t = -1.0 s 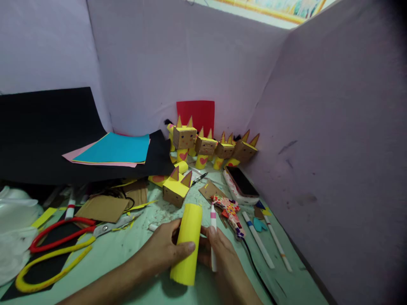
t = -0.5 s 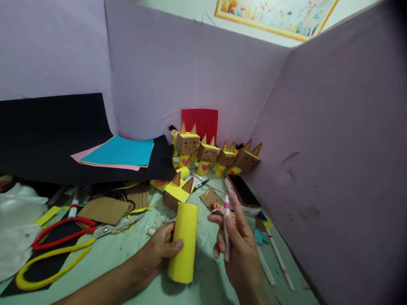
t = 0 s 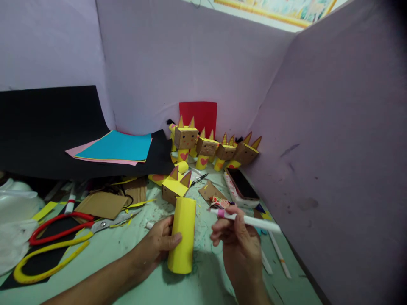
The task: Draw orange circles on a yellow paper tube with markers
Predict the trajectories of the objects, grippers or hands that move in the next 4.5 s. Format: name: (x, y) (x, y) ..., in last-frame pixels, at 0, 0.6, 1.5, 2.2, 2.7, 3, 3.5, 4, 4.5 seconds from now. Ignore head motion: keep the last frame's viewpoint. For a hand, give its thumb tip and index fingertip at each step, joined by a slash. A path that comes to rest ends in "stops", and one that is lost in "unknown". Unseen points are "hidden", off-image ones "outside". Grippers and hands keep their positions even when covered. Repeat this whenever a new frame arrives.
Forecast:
white marker with pink band: (245, 220) (233, 226) (229, 225) (223, 226) (231, 222) (232, 222) (241, 223) (223, 224) (226, 222)
left hand: (185, 236)/(190, 222) (192, 242)/(190, 223) (194, 244)/(191, 223) (193, 244)/(191, 223) (194, 244)/(192, 222) (193, 245)/(191, 222) (190, 240)/(189, 222) stops
right hand: (239, 215)/(224, 209) (215, 214)/(209, 217) (211, 216)/(204, 219) (207, 217)/(200, 222) (215, 214)/(208, 218) (214, 212)/(208, 217) (226, 211)/(222, 211) (207, 216)/(201, 218) (210, 214)/(205, 219)

